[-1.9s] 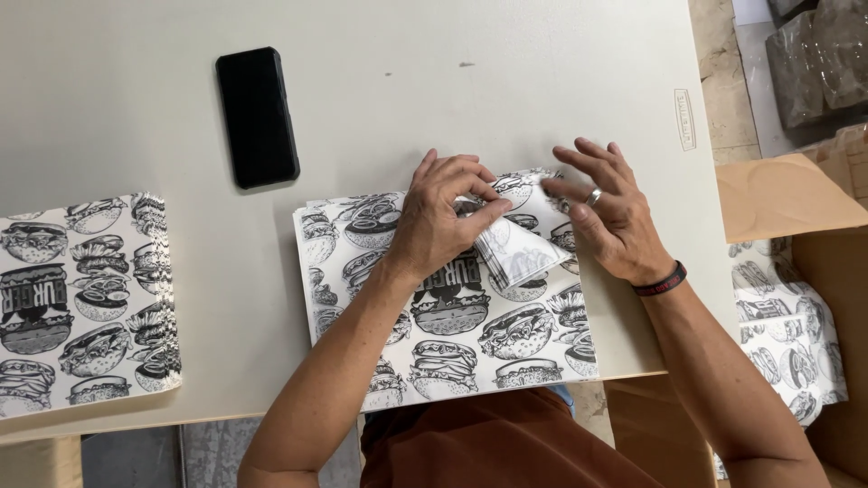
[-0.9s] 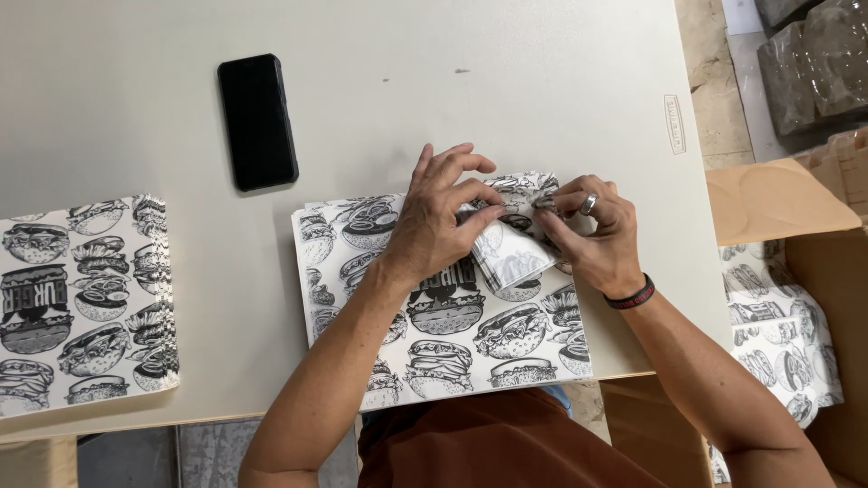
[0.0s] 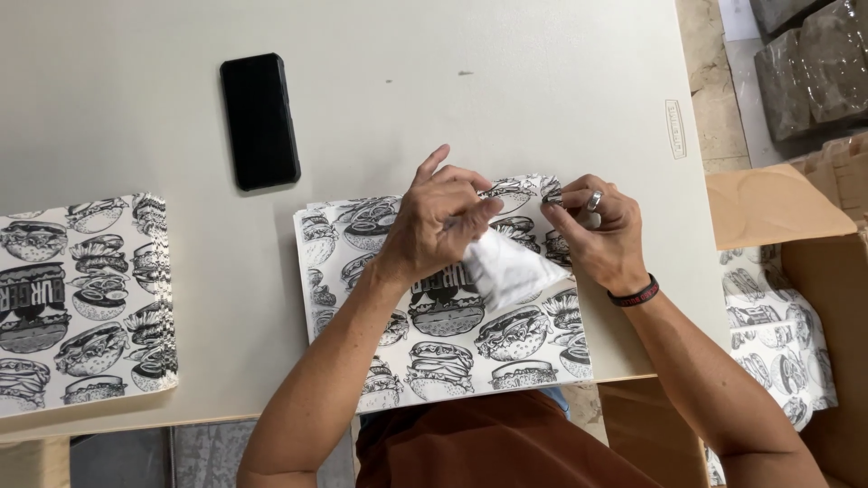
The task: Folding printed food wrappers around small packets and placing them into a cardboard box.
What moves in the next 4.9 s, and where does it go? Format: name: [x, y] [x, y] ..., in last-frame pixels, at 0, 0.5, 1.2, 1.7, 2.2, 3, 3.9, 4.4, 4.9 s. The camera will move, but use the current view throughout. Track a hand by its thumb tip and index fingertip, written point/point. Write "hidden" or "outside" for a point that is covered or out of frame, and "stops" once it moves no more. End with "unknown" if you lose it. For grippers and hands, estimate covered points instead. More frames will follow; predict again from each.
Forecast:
left hand: [501, 212]/[475, 238] [507, 220]/[505, 210] [499, 220]/[491, 227] [499, 207]/[501, 168] [501, 208]/[482, 220] [504, 219]/[493, 181] [509, 211]/[492, 186] [506, 206]/[484, 216] [504, 213]/[493, 203]
right hand: [546, 208]/[550, 217] [543, 214]/[550, 221] [551, 206]/[555, 212] [551, 215]/[549, 222] [578, 206]/[546, 186] [595, 203]/[556, 185] [596, 205]/[554, 179] [567, 209]/[533, 193] [595, 199]/[547, 188]

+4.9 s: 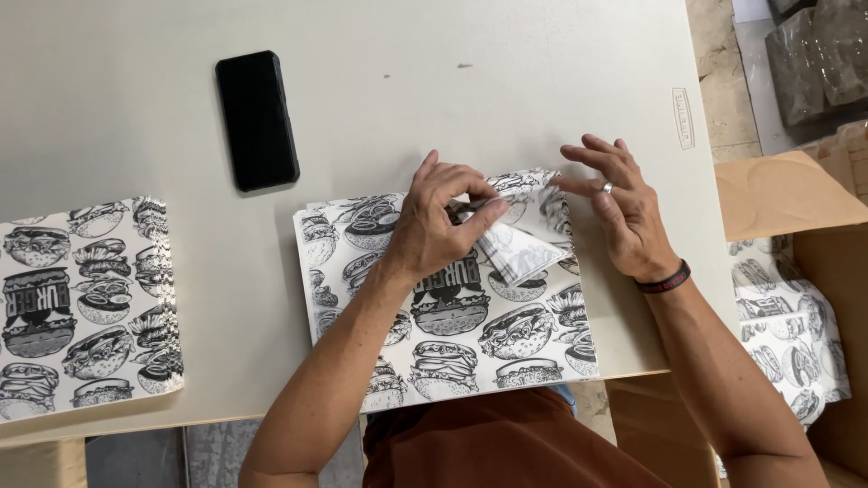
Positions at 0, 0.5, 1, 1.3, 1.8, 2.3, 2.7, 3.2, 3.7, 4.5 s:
left hand: [507, 209]/[495, 199] [509, 204]/[486, 210] [506, 197]/[483, 219] [507, 202]/[484, 214] [504, 195]/[479, 218] [506, 203]/[493, 200] [500, 191]/[480, 221] [507, 202]/[480, 212] [508, 196]/[479, 221] [503, 193]/[482, 221]
right hand: [600, 193]/[551, 183] [576, 203]/[535, 189] [589, 192]/[545, 186] [573, 201]/[536, 188] [588, 192]/[544, 184] [572, 210]/[535, 185] [587, 196]/[545, 185] [570, 212]/[533, 185] [584, 194]/[545, 187] [587, 191]/[546, 185]

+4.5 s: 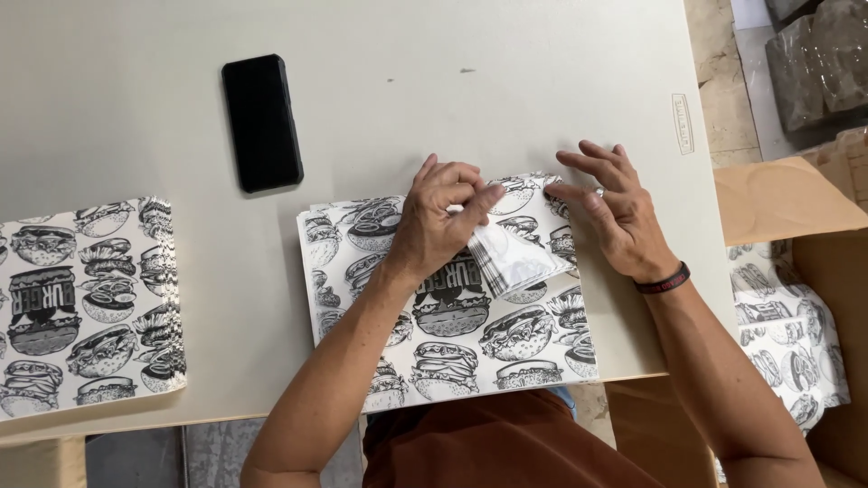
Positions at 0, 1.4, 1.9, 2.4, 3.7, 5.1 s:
left hand: [504, 196]/[483, 224] [509, 207]/[487, 206] [508, 199]/[482, 217] [501, 192]/[483, 211] [507, 199]/[480, 221] [498, 191]/[485, 218]

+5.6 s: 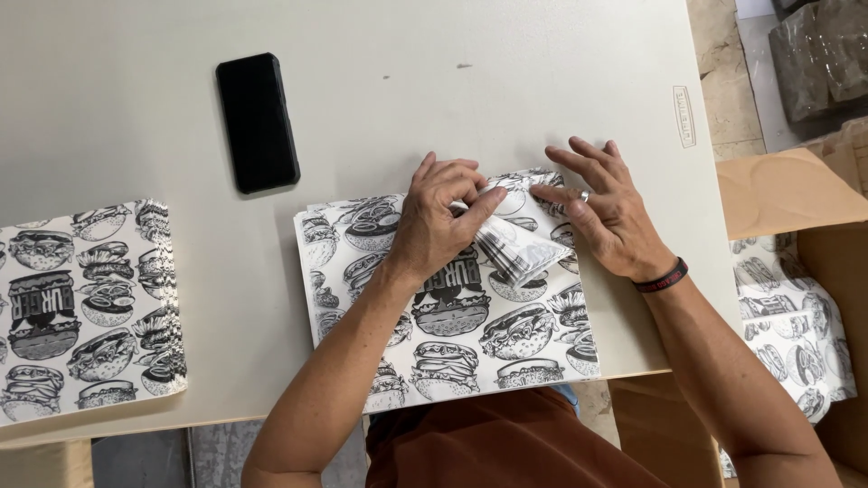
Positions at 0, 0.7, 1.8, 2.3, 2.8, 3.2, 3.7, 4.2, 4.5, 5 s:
left hand: [506, 195]/[477, 217] [503, 195]/[476, 218] [503, 206]/[499, 185] [502, 203]/[500, 183] [488, 181]/[494, 200] [502, 194]/[483, 221] [509, 206]/[489, 210] [504, 209]/[500, 197] [512, 215]/[513, 199] [500, 228]/[490, 233]
right hand: [570, 202]/[532, 192] [580, 191]/[540, 186] [553, 207]/[558, 215] [552, 206]/[559, 215] [576, 228]/[550, 234] [582, 199]/[547, 186] [566, 213]/[550, 163] [550, 206]/[555, 214] [548, 209]/[557, 217] [554, 206]/[551, 206]

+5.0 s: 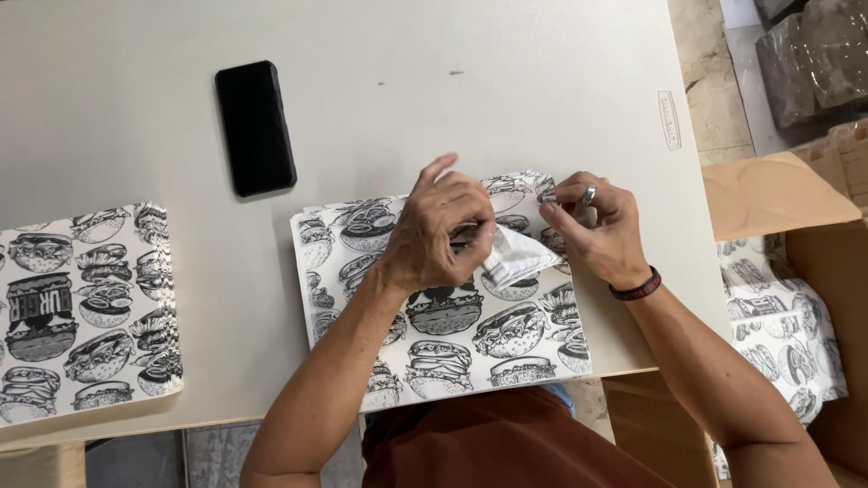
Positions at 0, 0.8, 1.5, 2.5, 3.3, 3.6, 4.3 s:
sheaf of burger-print paper wrappers: [449, 289] [448, 288] [448, 287] [449, 287] [450, 289] [451, 288] [475, 276]
left hand: [493, 228]/[483, 234] [462, 181]/[475, 222] [495, 201]/[476, 216] [492, 191]/[476, 210] [499, 199]/[476, 224] [472, 182]/[482, 219] [483, 197]/[477, 187]
right hand: [545, 207]/[543, 207] [580, 205]/[539, 184] [556, 212]/[518, 196] [579, 192]/[537, 175] [564, 199]/[525, 187] [578, 187]/[537, 189] [577, 190]/[540, 179]

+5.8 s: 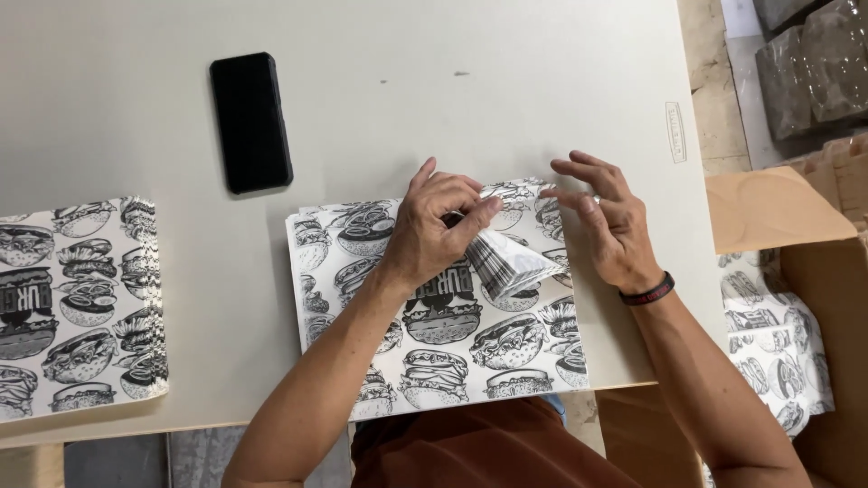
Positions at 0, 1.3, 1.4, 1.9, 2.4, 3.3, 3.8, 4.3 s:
left hand: [501, 206]/[482, 228] [496, 205]/[481, 224] [497, 204]/[481, 222] [488, 196]/[485, 229] [504, 206]/[478, 228] [503, 207]/[475, 229] [500, 201]/[483, 233] [494, 201]/[484, 183]
right hand: [583, 197]/[543, 203] [571, 217]/[549, 213] [556, 220]/[553, 222] [580, 209]/[552, 187] [551, 222]/[523, 200] [556, 217]/[527, 204] [577, 202]/[540, 195] [590, 200]/[547, 192]

